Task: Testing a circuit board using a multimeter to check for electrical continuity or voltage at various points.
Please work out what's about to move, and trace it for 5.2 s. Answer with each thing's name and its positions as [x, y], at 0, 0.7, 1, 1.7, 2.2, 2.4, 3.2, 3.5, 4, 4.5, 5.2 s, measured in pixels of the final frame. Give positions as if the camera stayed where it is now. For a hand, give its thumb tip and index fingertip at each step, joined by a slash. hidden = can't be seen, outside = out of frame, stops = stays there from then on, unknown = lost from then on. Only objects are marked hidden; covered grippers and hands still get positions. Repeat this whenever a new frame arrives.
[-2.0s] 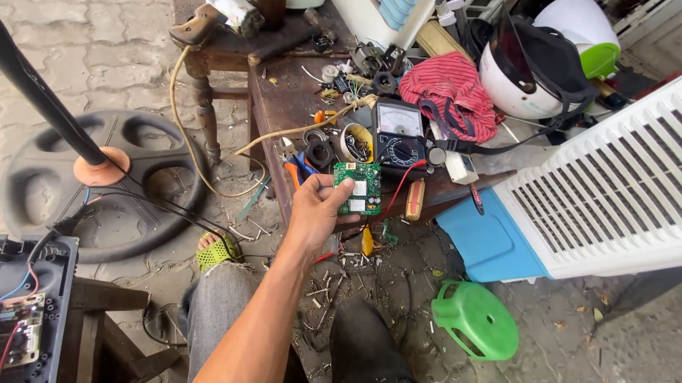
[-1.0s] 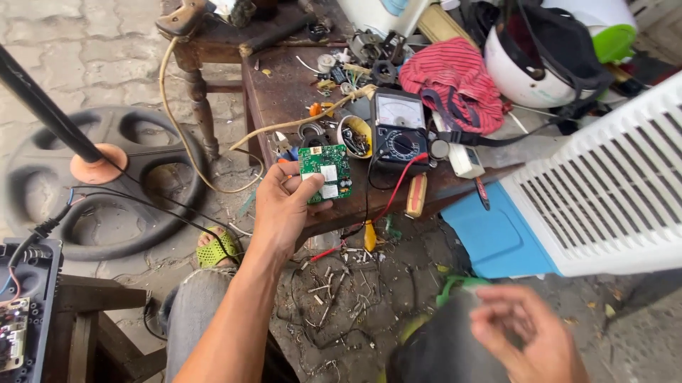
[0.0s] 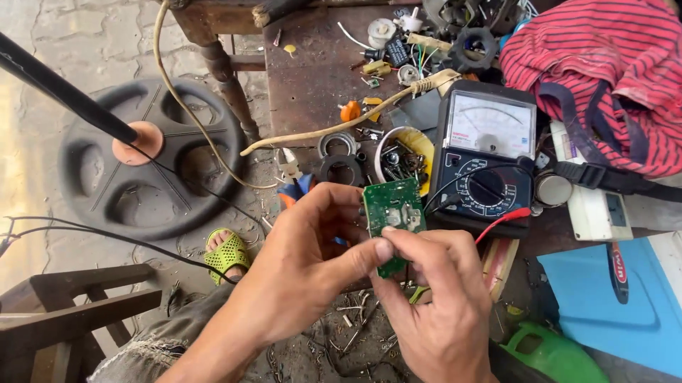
green circuit board: [394, 221] [390, 243] [380, 238] [388, 234] [392, 221] stops
red test probe with lead: hidden hidden hidden hidden hidden hidden outside [438, 367] [385, 311] [429, 273] [464, 291]
black test probe with lead: hidden hidden hidden hidden hidden hidden [599, 354] [474, 369] hidden hidden [526, 311]
left hand: [387, 249]/[376, 210] [372, 256]/[377, 203] [370, 249]/[361, 192] [373, 243]/[363, 196] [406, 274]/[397, 242] [415, 322]/[405, 291] outside outside [410, 335]/[428, 282] [418, 312]/[400, 328] [489, 333]/[438, 326]
right hand: [376, 262]/[390, 231] [402, 287]/[424, 239] [394, 289]/[434, 253] [421, 289]/[467, 270] [389, 334]/[411, 279] [394, 326]/[415, 269] outside [680, 319]/[517, 296] [404, 370]/outside [644, 302]/[575, 271] [557, 329]/[494, 281]

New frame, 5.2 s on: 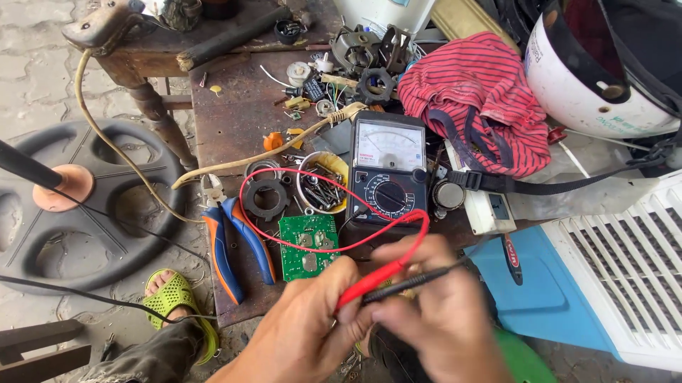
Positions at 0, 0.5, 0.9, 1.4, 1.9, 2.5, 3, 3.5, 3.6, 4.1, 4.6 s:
red test probe with lead: [370, 282] [316, 180] [397, 170] [392, 170] [390, 168] [389, 167] [381, 165] [397, 175] [398, 174] [324, 137] [274, 187]
black test probe with lead: [405, 285] [521, 211] [468, 219] [466, 221] [466, 223] [466, 224] [464, 225] [464, 228] [465, 228] [455, 217] [386, 251]
left hand: [382, 310]/[345, 314] [359, 223]/[309, 221] [377, 190]/[371, 188] [391, 206]/[371, 194] [393, 206]/[369, 193] [392, 205]/[369, 195] [388, 202]/[364, 193] [398, 202]/[372, 198] [399, 198]/[374, 199] [331, 162]/[354, 176] [291, 204]/[315, 199]
right hand: [420, 293]/[386, 267] [516, 199]/[507, 197] [422, 214]/[434, 194] [416, 221]/[433, 199] [416, 222]/[433, 202] [414, 224]/[432, 203] [414, 226]/[432, 203] [413, 225]/[430, 205] [413, 225]/[431, 205] [481, 237]/[448, 196] [353, 256]/[345, 243]

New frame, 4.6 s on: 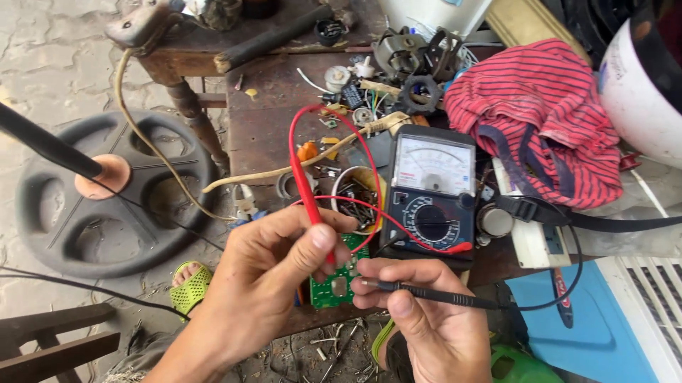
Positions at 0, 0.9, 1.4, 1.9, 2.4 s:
red test probe with lead: [312, 213] [307, 249] [310, 250] [313, 247] [317, 248]
black test probe with lead: [432, 295] [397, 314] [407, 301] [407, 302] [411, 305]
left hand: [330, 234]/[355, 226] [323, 280]/[321, 291] [323, 278]/[336, 277] [331, 277]/[335, 275] [331, 282]/[328, 291]
right hand: [395, 299]/[384, 277] [346, 319]/[340, 307] [363, 309]/[355, 301] [361, 310]/[353, 303] [365, 308]/[359, 304]

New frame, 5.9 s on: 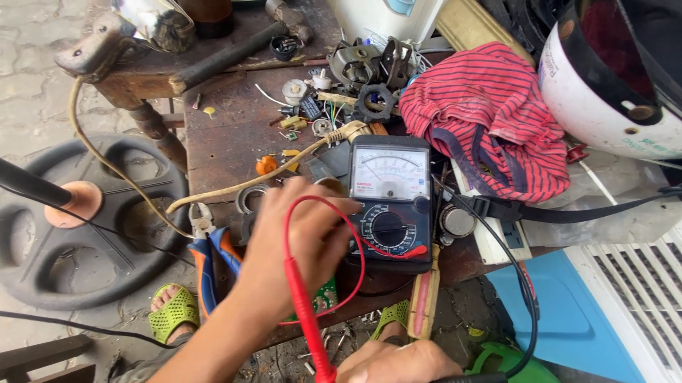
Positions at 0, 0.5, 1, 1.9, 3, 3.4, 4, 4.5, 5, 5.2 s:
red test probe with lead: hidden [312, 317] [302, 322] [281, 295] [260, 307] [243, 299] [274, 362] [290, 355] [309, 353] [306, 354]
black test probe with lead: hidden [451, 376] [438, 378] [394, 338] [377, 339] [387, 334] [386, 358] [409, 344] [420, 341] [416, 332]
left hand: [356, 225]/[358, 208] [401, 235]/[393, 248] [400, 239]/[392, 246] [303, 339]/[319, 315] [282, 354]/[290, 357] [267, 338]/[280, 316] [319, 355]/[290, 352] [324, 355]/[295, 359] [338, 351]/[308, 370] [338, 352]/[309, 365]

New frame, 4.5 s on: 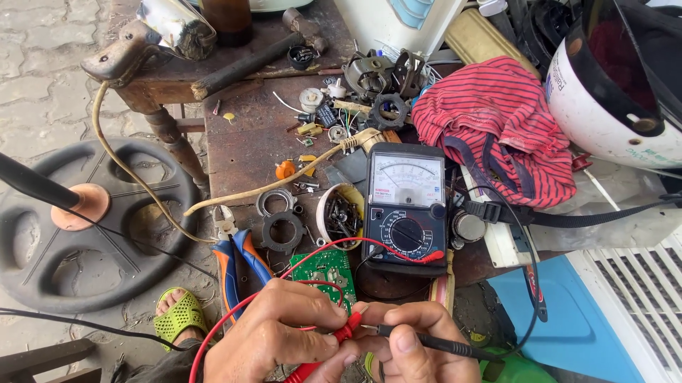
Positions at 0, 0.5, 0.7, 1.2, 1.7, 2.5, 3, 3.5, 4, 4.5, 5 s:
red test probe with lead: [325, 349] [346, 346] [342, 347] [358, 346] [360, 344] [348, 355] [332, 352] [284, 292] [406, 237] [412, 238] [400, 237]
black test probe with lead: [428, 342] [440, 338] [434, 330] [438, 326] [441, 329] [449, 322] [439, 328] [425, 329] [484, 250] [463, 247] [456, 246]
left hand: [356, 349]/[331, 353] [373, 344]/[346, 362] [372, 345]/[345, 357] [381, 351]/[363, 370] [384, 348]/[364, 368] [379, 350]/[361, 352] [365, 344]/[346, 345] [322, 306]/[316, 301] [394, 254]/[374, 253] [392, 251]/[381, 250] [388, 254]/[369, 252]
right hand: [398, 334]/[388, 324] [407, 323]/[402, 313] [408, 319]/[399, 314] [416, 321]/[402, 315] [414, 320]/[404, 311] [422, 313]/[413, 308] [404, 322]/[398, 317] [386, 345]/[387, 324] [438, 253]/[449, 272] [439, 265]/[443, 270] [444, 264]/[450, 275]

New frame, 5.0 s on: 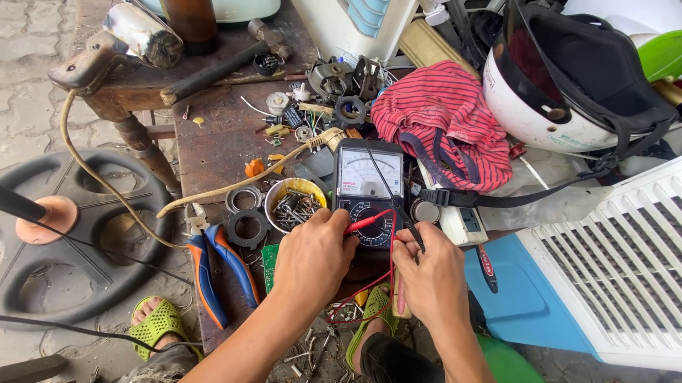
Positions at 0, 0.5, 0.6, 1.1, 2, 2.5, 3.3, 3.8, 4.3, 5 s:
red test probe with lead: [362, 223] [364, 220] [355, 223] [268, 270] [259, 283] [277, 278] stops
black test probe with lead: [411, 228] [425, 231] [448, 233] [382, 309] [350, 320] [359, 317] stops
left hand: [352, 240]/[335, 239] [359, 234]/[340, 235] [355, 227]/[334, 237] [283, 254]/[309, 268] [285, 290]/[286, 277] [281, 290]/[297, 279] [286, 292]/[291, 288] [288, 294]/[289, 292] stops
right hand: [402, 245]/[407, 254] [397, 240]/[401, 236] [432, 221]/[415, 226] [358, 316]/[348, 302] [314, 326]/[318, 325] [327, 319]/[333, 319] [323, 320]/[329, 320] [325, 318]/[328, 322] stops

